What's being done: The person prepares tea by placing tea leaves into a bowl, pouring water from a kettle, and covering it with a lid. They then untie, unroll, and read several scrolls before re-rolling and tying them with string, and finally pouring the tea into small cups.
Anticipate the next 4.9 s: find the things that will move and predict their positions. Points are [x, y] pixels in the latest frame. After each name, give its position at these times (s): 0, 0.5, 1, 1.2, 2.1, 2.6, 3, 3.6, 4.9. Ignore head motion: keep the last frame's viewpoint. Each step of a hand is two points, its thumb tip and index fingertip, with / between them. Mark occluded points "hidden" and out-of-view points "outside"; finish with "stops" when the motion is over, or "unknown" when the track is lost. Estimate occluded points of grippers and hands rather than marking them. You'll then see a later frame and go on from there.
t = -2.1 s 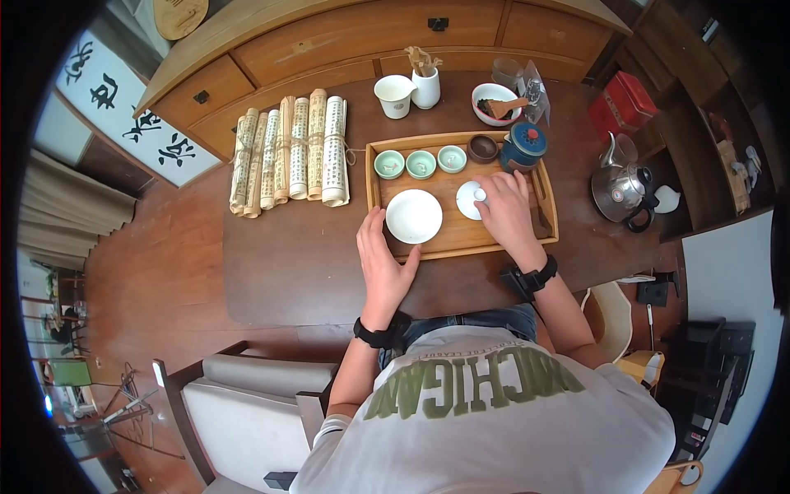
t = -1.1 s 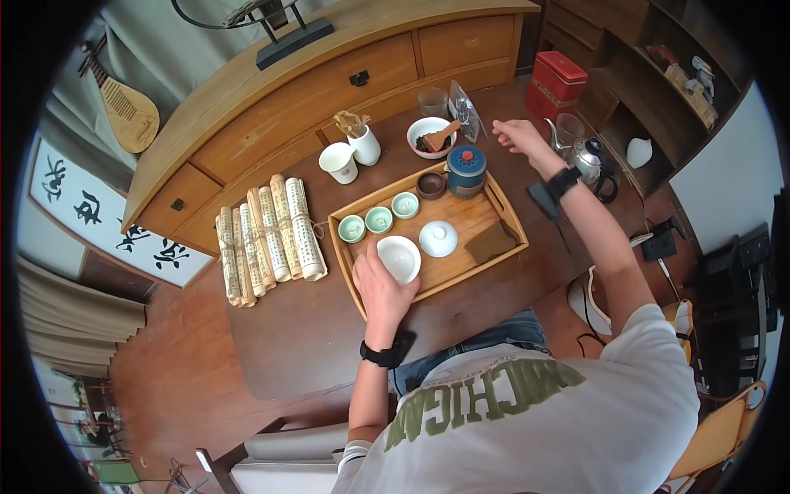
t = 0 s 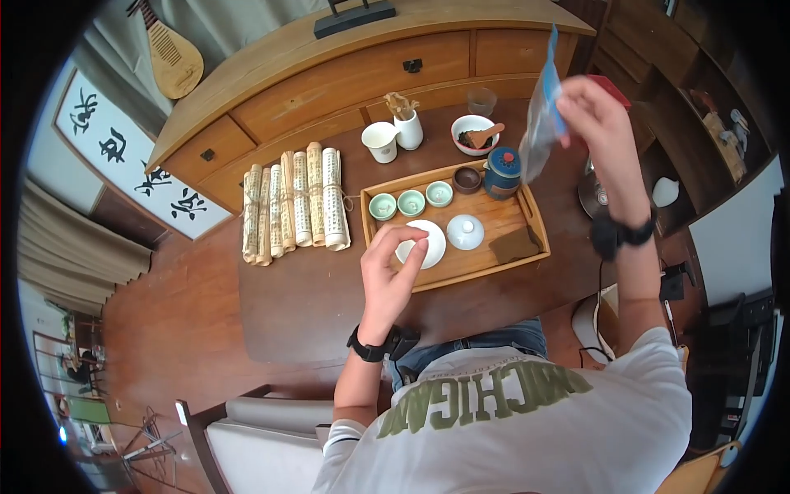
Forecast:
clear zip bag of tea leaves with blue seal: [541, 117] [446, 284] [404, 282] [420, 286] [431, 282] [435, 293] [423, 293] [438, 295] [430, 326]
left hand: [423, 243]/[421, 238] [443, 292]/[418, 308] [426, 312]/[416, 330] [431, 309]/[426, 324] [439, 298]/[441, 310] [435, 296]/[438, 313] [437, 310]/[433, 316] [417, 314]/[416, 335] [447, 363]/[425, 346]
right hand: [558, 103]/[553, 105] [435, 320]/[453, 308] [437, 365]/[453, 340] [435, 365]/[455, 341] [436, 321]/[453, 318] [439, 307]/[456, 318] [447, 312]/[459, 313] [474, 293]/[457, 305] [475, 312]/[476, 307]

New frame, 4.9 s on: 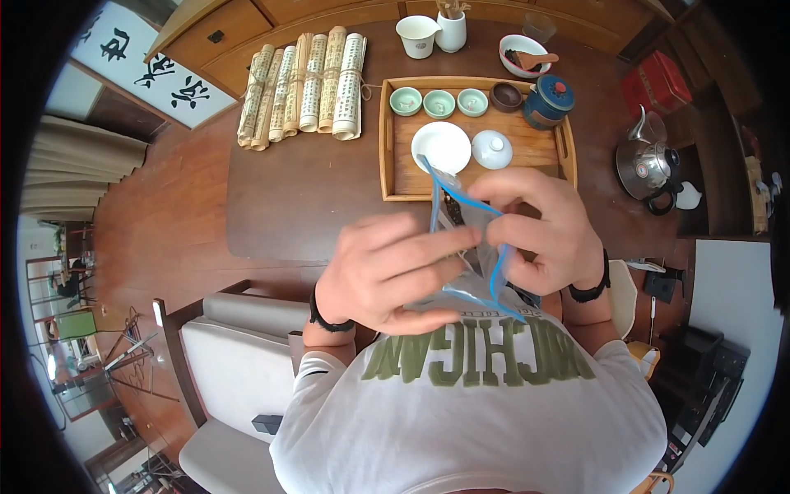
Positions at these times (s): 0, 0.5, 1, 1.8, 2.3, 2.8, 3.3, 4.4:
clear zip bag of tea leaves with blue seal: [467, 247] [468, 242] [444, 231] [412, 178] [409, 179] [420, 183] [421, 183] [414, 187]
left hand: [461, 296]/[439, 268] [453, 288]/[417, 255] [426, 273]/[402, 245] [396, 216]/[382, 198] [394, 217]/[379, 204] [403, 223]/[390, 206] stops
right hand: [506, 241]/[512, 236] [525, 278]/[546, 264] [497, 257]/[508, 245] [443, 8]/outside [433, 1]/[445, 4] outside outside [456, 7]/[461, 8]

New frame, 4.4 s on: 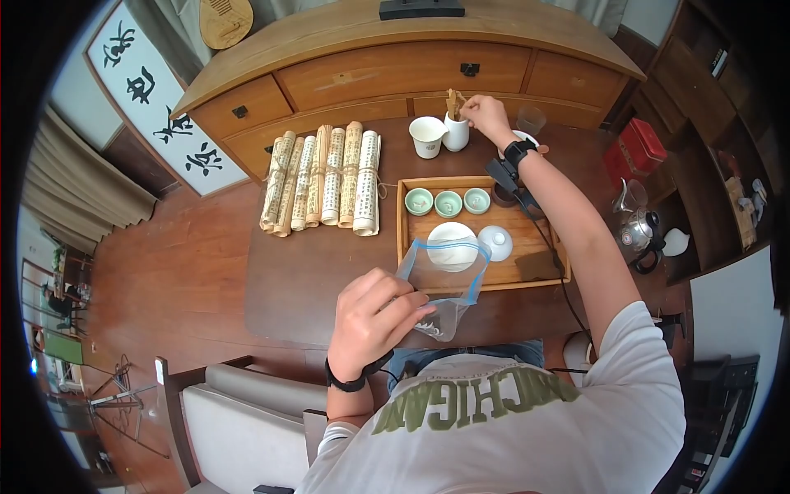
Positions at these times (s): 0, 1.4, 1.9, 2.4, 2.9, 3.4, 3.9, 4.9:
clear zip bag of tea leaves with blue seal: [442, 287] [426, 299] [431, 298] [431, 292] [441, 284] [437, 288] [430, 288] [396, 297]
long-handled bamboo tea scoop: hidden [442, 293] [443, 292] [443, 288] [443, 284] [438, 285] [460, 280] [488, 242]
left hand: [430, 312]/[421, 300] [417, 336]/[423, 322] [384, 295]/[373, 281] [397, 299]/[395, 285] [393, 293]/[393, 280] [385, 290]/[386, 280] [377, 287]/[380, 280] [367, 293]/[367, 282]
right hand: [461, 109]/[465, 109] [456, 309]/[453, 299] [460, 304]/[460, 298] [446, 299]/[444, 289] [462, 279]/[459, 274] [463, 277]/[459, 272] [492, 270]/[486, 264] [515, 247]/[513, 238]

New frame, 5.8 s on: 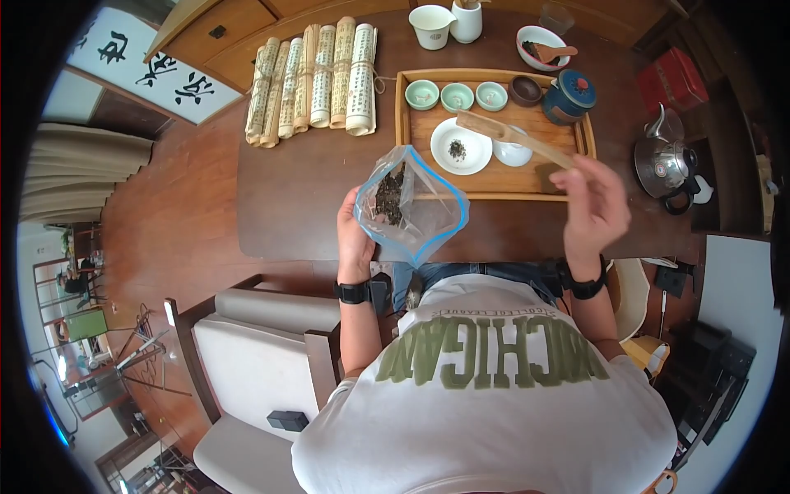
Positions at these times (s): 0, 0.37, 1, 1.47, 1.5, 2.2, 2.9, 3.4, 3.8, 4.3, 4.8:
clear zip bag of tea leaves with blue seal: [409, 205] [416, 205] [406, 208] [417, 203] [416, 202] [429, 204] stops
long-handled bamboo tea scoop: [517, 137] [439, 203] [418, 202] [430, 196] [430, 195] [462, 192] [500, 148] [496, 151] [503, 155] [505, 200] [532, 75]
right hand: [567, 172]/[574, 157] [469, 212]/[468, 200] [432, 208]/[433, 202] [441, 197]/[442, 194] [441, 196]/[443, 194] [500, 184]/[495, 183] [534, 168]/[534, 160] [526, 176]/[528, 167] [530, 179]/[532, 173] [561, 224]/[566, 217] [579, 117]/[578, 111]

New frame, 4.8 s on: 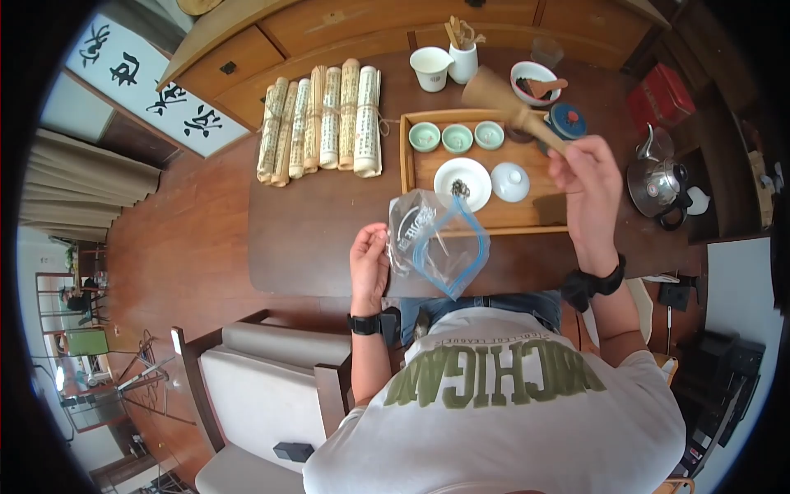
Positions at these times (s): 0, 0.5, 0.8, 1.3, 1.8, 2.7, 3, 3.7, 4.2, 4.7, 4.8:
clear zip bag of tea leaves with blue seal: [436, 242] [434, 243] [435, 243] [436, 243] [441, 219] [497, 184] [497, 180] [522, 227] [518, 228] [531, 199] [531, 200]
long-handled bamboo tea scoop: [523, 117] [502, 29] [466, 28] [466, 36] stops
left hand: [380, 232]/[383, 225] [378, 234]/[380, 226] [376, 236]/[378, 228] [377, 236]/[379, 227] [395, 236]/[391, 225] [443, 144]/[437, 139] [433, 143]/[427, 147] [522, 194]/[517, 182] [523, 187]/[514, 181] [518, 171]/[509, 166] [517, 172]/[507, 168]
right hand: [568, 153]/[567, 147] [477, 39]/[478, 38] [461, 41]/[469, 41] [452, 83]/[451, 78] [470, 291]/[468, 258] [559, 159]/[555, 149] [566, 140]/[562, 138] [561, 181]/[555, 174] [544, 179]/[543, 181] [560, 165]/[558, 160] [559, 163]/[557, 157]

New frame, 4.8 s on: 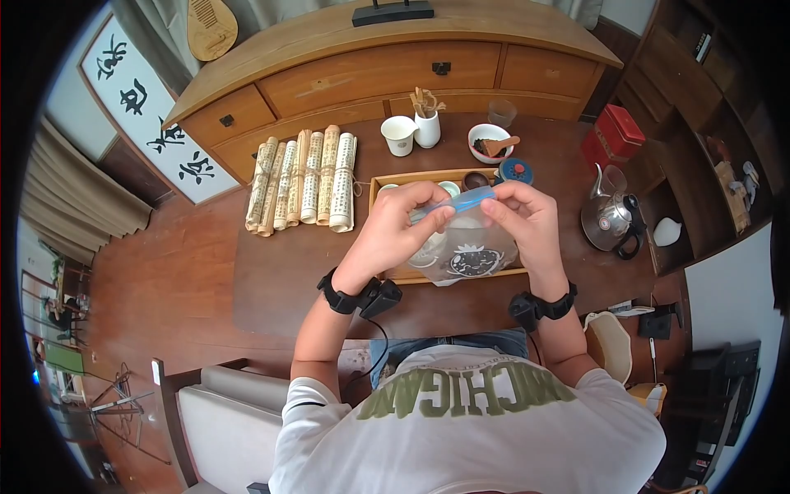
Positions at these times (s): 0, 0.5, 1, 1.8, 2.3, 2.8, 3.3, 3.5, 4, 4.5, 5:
clear zip bag of tea leaves with blue seal: [463, 237] [464, 239] [466, 239] [461, 246] [463, 241] [467, 228] [445, 197] [455, 203] [448, 212] [445, 221] [437, 241]
left hand: [450, 215]/[444, 214] [459, 217]/[451, 211] [461, 215]/[454, 208] [459, 225]/[455, 220] [445, 220]/[434, 214] [424, 211]/[422, 198] [411, 196]/[411, 204] [414, 199]/[411, 200] [414, 227]/[412, 187] [401, 198]/[400, 197] [401, 196]/[398, 194]
right hand: [484, 204]/[483, 200] [472, 208]/[472, 204] [482, 209]/[483, 204] [472, 217]/[473, 211] [489, 210]/[493, 207] [517, 190]/[515, 193] [488, 212]/[478, 189] [480, 212]/[487, 185] [491, 221]/[489, 189] [486, 226]/[485, 195] [478, 251]/[465, 239]

